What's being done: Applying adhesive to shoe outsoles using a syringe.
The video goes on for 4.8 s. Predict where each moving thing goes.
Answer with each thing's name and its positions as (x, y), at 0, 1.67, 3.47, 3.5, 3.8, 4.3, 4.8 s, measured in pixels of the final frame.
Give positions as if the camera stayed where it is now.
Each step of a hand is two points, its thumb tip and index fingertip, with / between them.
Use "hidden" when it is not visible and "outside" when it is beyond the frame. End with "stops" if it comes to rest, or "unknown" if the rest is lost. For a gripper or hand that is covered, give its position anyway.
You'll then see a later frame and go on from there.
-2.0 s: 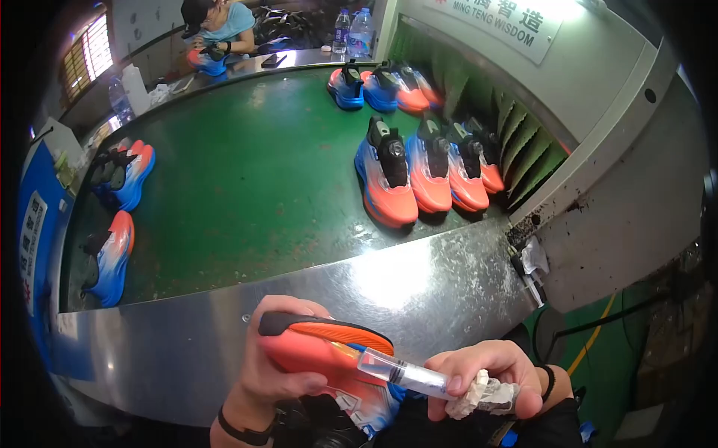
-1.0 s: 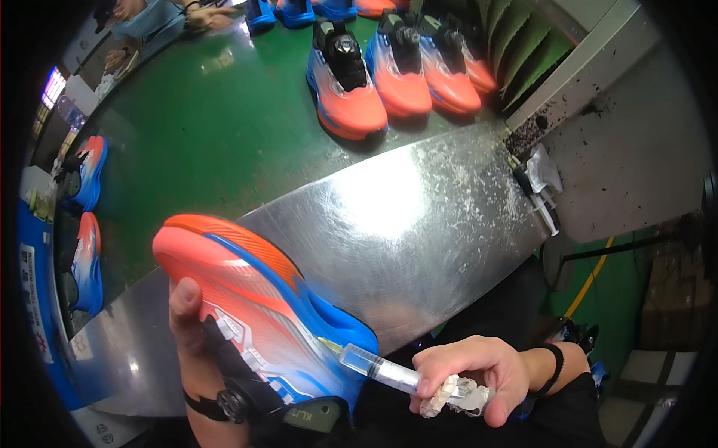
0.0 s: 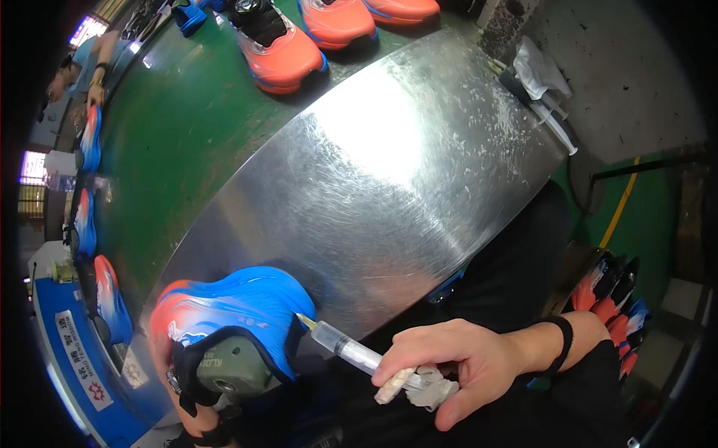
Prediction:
clear syringe with cloth-wrapped plunger: (355, 353) (412, 437) (429, 380) (429, 380) (436, 377) (434, 158) (431, 152)
coral and blue sneaker: (233, 330) (259, 326) (258, 294) (258, 295) (260, 290) (253, 346) (237, 59)
left hand: (162, 340)/(175, 315) (337, 395)/(346, 339) (313, 335)/(364, 299) (313, 335)/(364, 300) (315, 326)/(364, 294) (274, 423)/(281, 372) (205, 207)/(226, 204)
right hand: (444, 433)/(374, 376) outside (429, 419)/(418, 416) (428, 418)/(418, 414) (437, 420)/(427, 415) (438, 255)/(434, 191) (436, 247)/(431, 177)

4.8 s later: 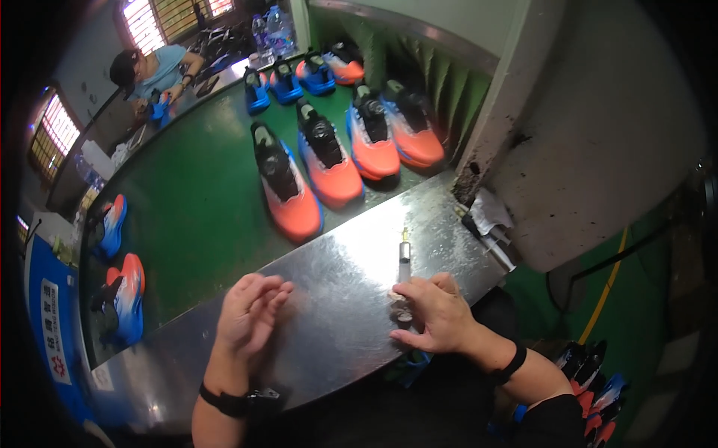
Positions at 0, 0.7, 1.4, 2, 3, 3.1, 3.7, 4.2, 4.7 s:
clear syringe with cloth-wrapped plunger: (404, 272) (410, 267) (409, 271) (435, 285) (363, 365) (329, 377) (242, 394) (252, 382) (283, 372)
coral and blue sneaker: (128, 298) (128, 298) (165, 318) (260, 332) (271, 352) (272, 359) (280, 371) (270, 366) (262, 362)
left hand: (252, 277)/(267, 279) (105, 332)/(119, 337) (140, 353)/(157, 367) (194, 345)/(202, 349) (217, 344)/(234, 305) (223, 358)/(225, 303) (262, 401)/(226, 333) (235, 379)/(219, 315) (213, 358)/(222, 305)
right hand: (401, 332)/(401, 288) (403, 332)/(401, 288) (403, 327)/(401, 287) (427, 343)/(432, 297) outside/(374, 384) outside/(344, 391) outside/(261, 415) outside/(275, 401) (373, 441)/(307, 385)

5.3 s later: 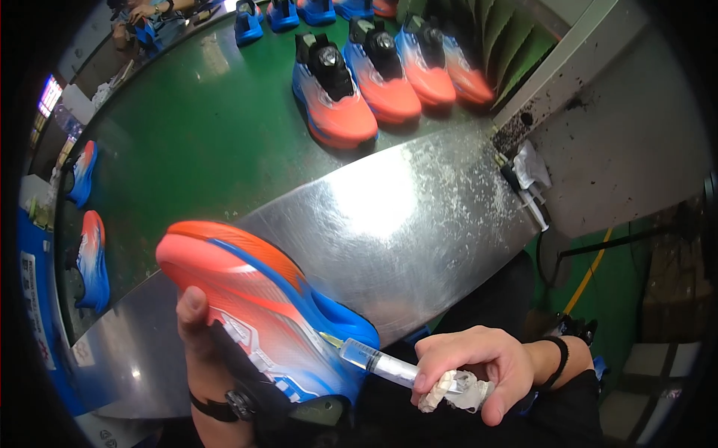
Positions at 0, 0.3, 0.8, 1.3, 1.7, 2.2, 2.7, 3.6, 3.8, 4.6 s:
clear syringe with cloth-wrapped plunger: (390, 367) (404, 372) (418, 367) (387, 351) (369, 350) (363, 375) (439, 418) (483, 391) (472, 392) (442, 393)
coral and blue sneaker: (269, 319) (265, 324) (251, 333) (223, 332) (236, 336) (275, 340) (295, 335) (324, 325) (327, 317) (313, 297)
left hand: (190, 292)/(221, 245) (184, 283)/(206, 244) (177, 294)/(191, 260) (160, 343)/(164, 318) (197, 400)/(193, 374) (282, 430)/(287, 380) (324, 425)/(343, 366) (386, 355)/(394, 310) (384, 350)/(393, 309) (368, 346)/(386, 315)
right hand: (502, 425)/(411, 383) (504, 419)/(424, 388) (496, 416)/(435, 384) (438, 419)/(400, 372) (407, 418)/(381, 372) (418, 445)/(376, 397) outside/(461, 447) outside/(496, 429) outside/(485, 430) (441, 430)/(440, 417)

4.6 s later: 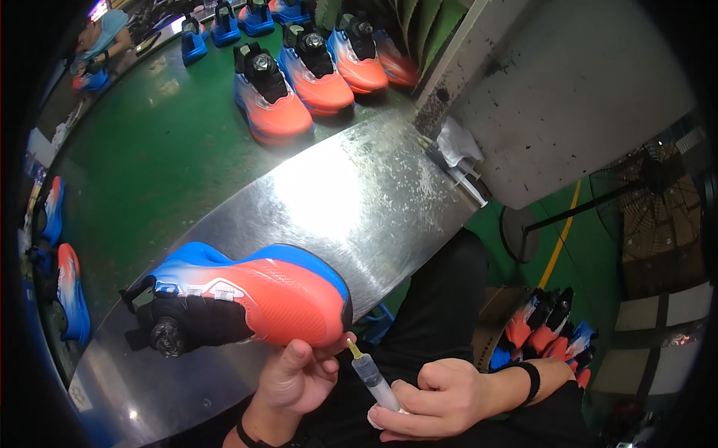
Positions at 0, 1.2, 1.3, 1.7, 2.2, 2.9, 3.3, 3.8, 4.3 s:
clear syringe with cloth-wrapped plunger: (379, 386) (355, 212) (359, 214) (355, 211) (355, 209) (388, 209) (425, 224) (413, 266) (245, 390)
coral and blue sneaker: (241, 300) (227, 115) stops
coral and blue sneaker: (71, 295) (71, 295) (71, 295) (71, 295) (77, 297) (219, 298) (227, 292) (220, 313) (223, 337)
left hand: (296, 343)/(316, 312) (182, 249)/(200, 239) (132, 288)/(143, 286) (67, 344)/(74, 328) (67, 308)/(74, 315) (169, 352)/(179, 362) (164, 231)/(174, 237) (158, 294)/(169, 233) (196, 368)/(163, 285)
right hand: (387, 424)/(376, 411) (361, 277)/(356, 226) (364, 280)/(356, 231) (362, 281)/(352, 232) (357, 280)/(351, 231) (384, 282)/(383, 229) (433, 269)/(427, 216) (480, 363)/(424, 267) outside/(291, 423)

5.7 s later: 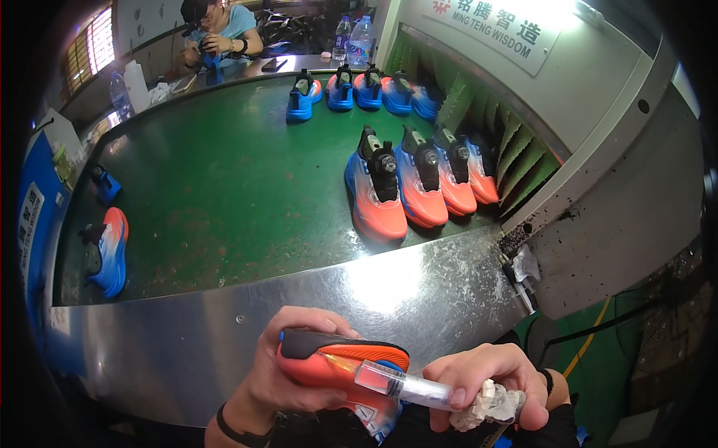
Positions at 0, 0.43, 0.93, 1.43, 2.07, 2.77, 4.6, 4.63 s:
clear syringe with cloth-wrapped plunger: (413, 389) (417, 382) (427, 372) (435, 375) (434, 394) (413, 383) (474, 429) (478, 427)
coral and blue sneaker: (343, 375) (340, 374) (338, 367) (334, 357) (308, 359) (261, 368) (351, 370) (351, 369)
left hand: (347, 400)/(329, 326) (342, 392)/(320, 320) (324, 375)/(305, 301) (303, 342)/(293, 284) (243, 302)/(260, 283) (186, 351)/(193, 336) (379, 431)/(396, 399) (384, 428)/(399, 396)
right hand: (554, 416)/(448, 404) (554, 403)/(451, 398) (546, 395)/(456, 387) (527, 398)/(454, 386) (504, 419)/(445, 405) (455, 432)/(421, 400) outside/(491, 447) outside/(494, 446)

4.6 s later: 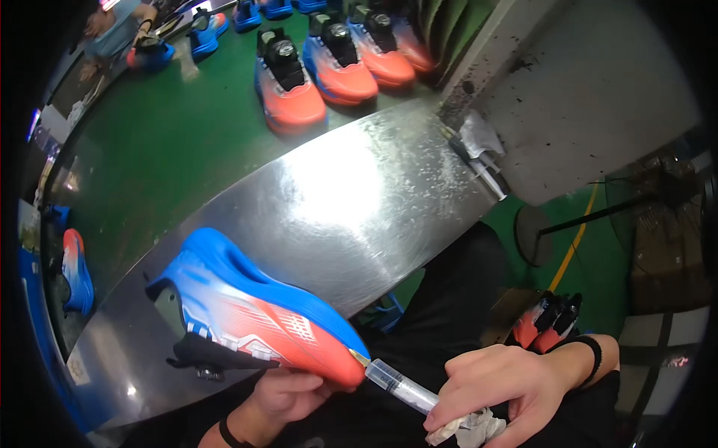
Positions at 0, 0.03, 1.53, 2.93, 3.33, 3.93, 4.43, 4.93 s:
clear syringe with cloth-wrapped plunger: (409, 391) (415, 389) (399, 363) (381, 188) (387, 193) (385, 189) (381, 188) (411, 199)
coral and blue sneaker: (258, 311) (259, 311) (266, 274) (240, 115) (257, 97) stops
coral and blue sneaker: (75, 272) (75, 272) (75, 272) (75, 272) (75, 272) (81, 264) (143, 274) (227, 277)
left hand: (312, 384)/(330, 337) (316, 379)/(334, 333) (306, 316)/(353, 295) (225, 190)/(245, 176) (117, 274)/(126, 270) (71, 299)/(80, 302) (134, 345)/(151, 364) (152, 283)/(153, 290)
right hand: outside/(431, 427) outside/(437, 425) (401, 407)/(395, 391) (375, 266)/(374, 210) (384, 267)/(383, 213) (383, 263)/(382, 212) (379, 263)/(378, 216) (405, 265)/(411, 215)

